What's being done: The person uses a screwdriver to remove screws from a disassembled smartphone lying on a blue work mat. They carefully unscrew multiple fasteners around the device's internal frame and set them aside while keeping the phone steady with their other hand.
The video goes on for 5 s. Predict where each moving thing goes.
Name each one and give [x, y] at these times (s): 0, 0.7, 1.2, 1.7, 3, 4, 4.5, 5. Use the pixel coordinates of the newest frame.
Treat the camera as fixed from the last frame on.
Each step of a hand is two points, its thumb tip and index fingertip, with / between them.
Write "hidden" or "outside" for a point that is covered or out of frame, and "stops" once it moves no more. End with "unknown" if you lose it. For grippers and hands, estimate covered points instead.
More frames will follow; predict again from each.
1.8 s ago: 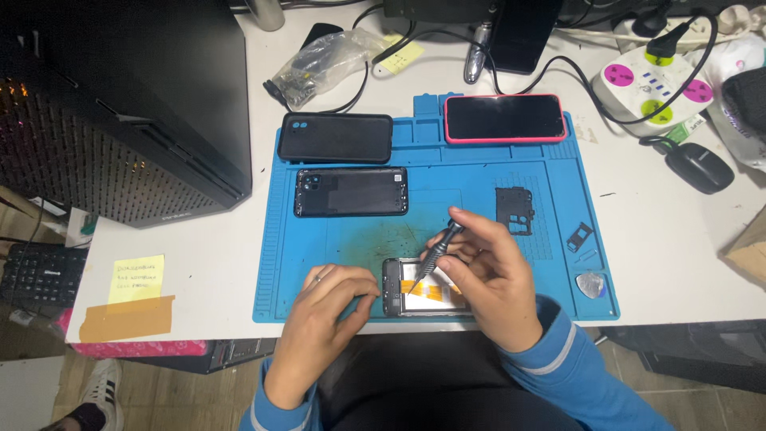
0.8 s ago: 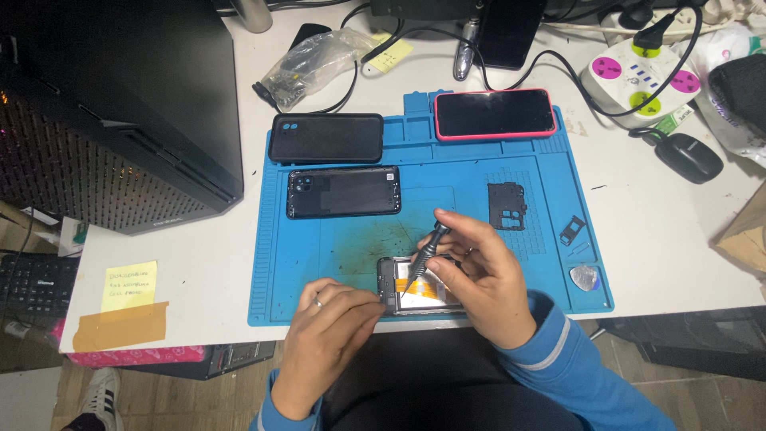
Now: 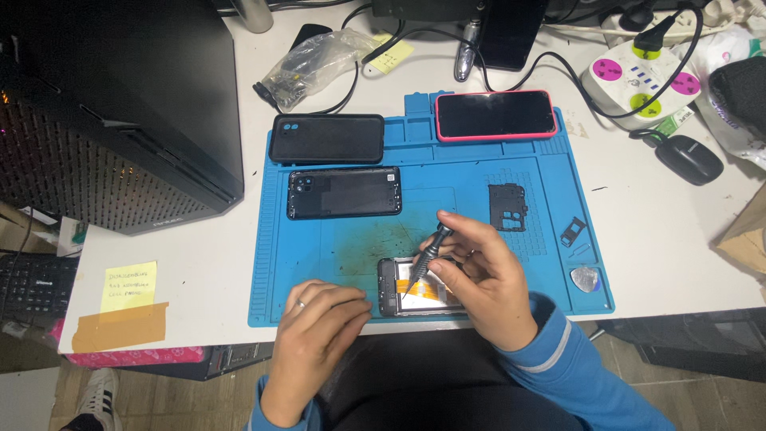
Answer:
black precision screwdriver: [427, 256] [427, 256] [427, 256] [421, 260] [394, 283] [375, 292] stops
left hand: [368, 313]/[367, 305] [375, 321]/[380, 317] [357, 315]/[356, 305] [326, 276]/[322, 259] [346, 280]/[346, 283] [344, 280]/[348, 269] [345, 277]/[348, 268] [356, 301]/[381, 284]
right hand: [434, 266]/[443, 220] [434, 265]/[442, 219] [433, 266]/[443, 219] [427, 271]/[435, 222] [398, 297]/[397, 255] [377, 307]/[368, 277] [385, 296]/[368, 278] [389, 296]/[372, 283]

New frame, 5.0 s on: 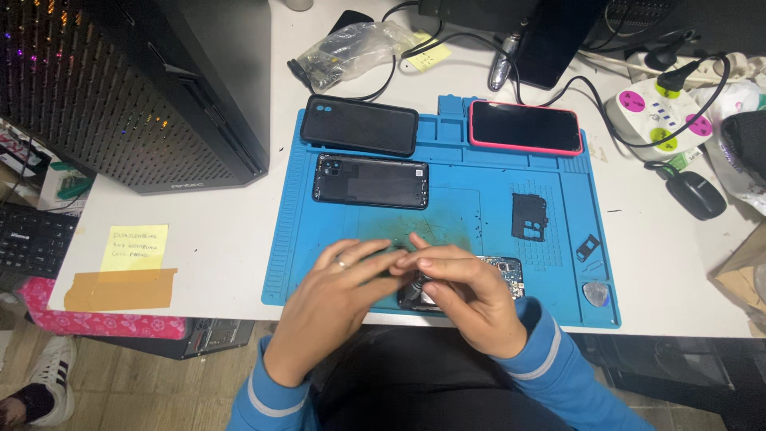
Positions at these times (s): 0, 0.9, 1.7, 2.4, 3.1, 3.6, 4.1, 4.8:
black precision screwdriver: [416, 283] [416, 280] [419, 276] [420, 286] [420, 276] [481, 260] [490, 266] [493, 266]
left hand: [381, 289]/[410, 274] [377, 287]/[412, 284] [374, 286]/[410, 285] [366, 290]/[408, 285] [371, 290]/[401, 286] [341, 250]/[343, 241] [379, 268]/[377, 263] [421, 306]/[423, 305]
right hand: [428, 285]/[421, 269] [410, 296]/[416, 264] [414, 290]/[418, 258] [421, 293]/[420, 271] [412, 295]/[427, 258] [484, 270]/[515, 232] [491, 277]/[521, 236] [493, 276]/[522, 233]

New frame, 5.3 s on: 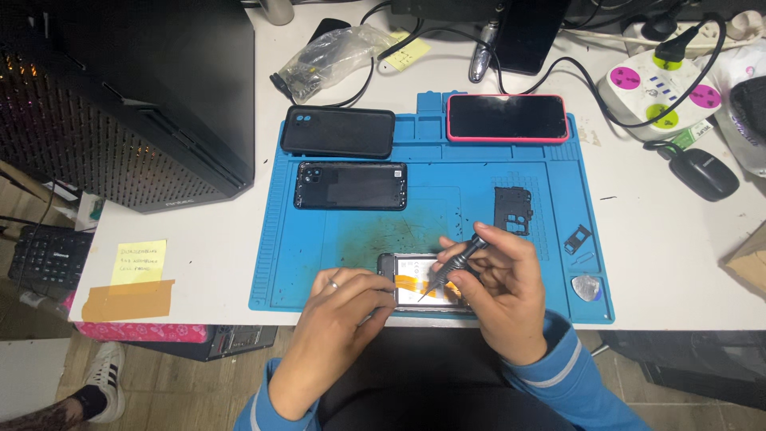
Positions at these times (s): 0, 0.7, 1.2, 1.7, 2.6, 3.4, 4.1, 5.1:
black precision screwdriver: [454, 265] [440, 273] [410, 275] [409, 275] [401, 272] [396, 272] [383, 283] [396, 271]
disassembled smartphone with exposed battery: [437, 283] [437, 283] [438, 283] [436, 282] [440, 271] stops
left hand: [392, 307]/[392, 304] [384, 318]/[384, 285] [382, 313]/[385, 291] [380, 310]/[382, 292] [386, 299]/[384, 286] [385, 293]/[390, 275] stops
right hand: [453, 276]/[477, 232] [442, 288]/[461, 243] [409, 293]/[421, 248] [406, 294]/[422, 249] [402, 288]/[403, 246] [398, 288]/[398, 253] [385, 300]/[385, 279] [409, 282]/[402, 257]

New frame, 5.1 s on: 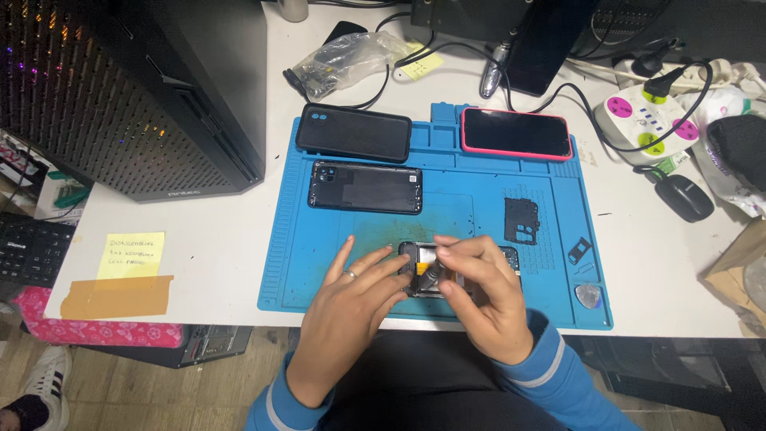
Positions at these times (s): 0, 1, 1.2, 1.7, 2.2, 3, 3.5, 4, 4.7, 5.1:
black precision screwdriver: [433, 272] [433, 272] [436, 268] [424, 271] [426, 280] [429, 275] [431, 275] [428, 274] [432, 278] [449, 272]
left hand: [407, 296]/[411, 281] [407, 296]/[410, 280] [406, 296]/[408, 282] [405, 296]/[413, 276] [403, 297]/[411, 277] [404, 296]/[411, 278] [404, 297]/[409, 278] [402, 295]/[409, 278] [405, 297]/[409, 284] [409, 300]/[409, 261]
right hand: [443, 283]/[441, 258] [443, 280]/[444, 258] [439, 277]/[445, 250] [431, 281]/[428, 252] [449, 285]/[437, 267] [455, 285]/[440, 264] [456, 285]/[444, 261] [427, 286]/[435, 260] [437, 289]/[440, 266] [441, 289]/[465, 257]

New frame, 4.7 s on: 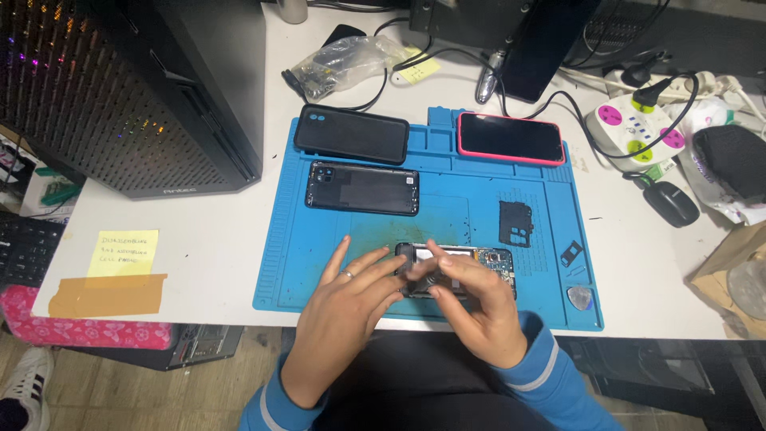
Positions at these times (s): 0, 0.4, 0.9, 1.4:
black precision screwdriver: [431, 277] [447, 271] [560, 271] [572, 271]
left hand: [402, 297]/[406, 284] [406, 300]/[406, 261] [413, 306]/[412, 282] [415, 310]/[417, 250]
right hand: [435, 289]/[440, 265] [438, 289]/[463, 256] [542, 282]/[600, 260] [555, 280]/[615, 251]

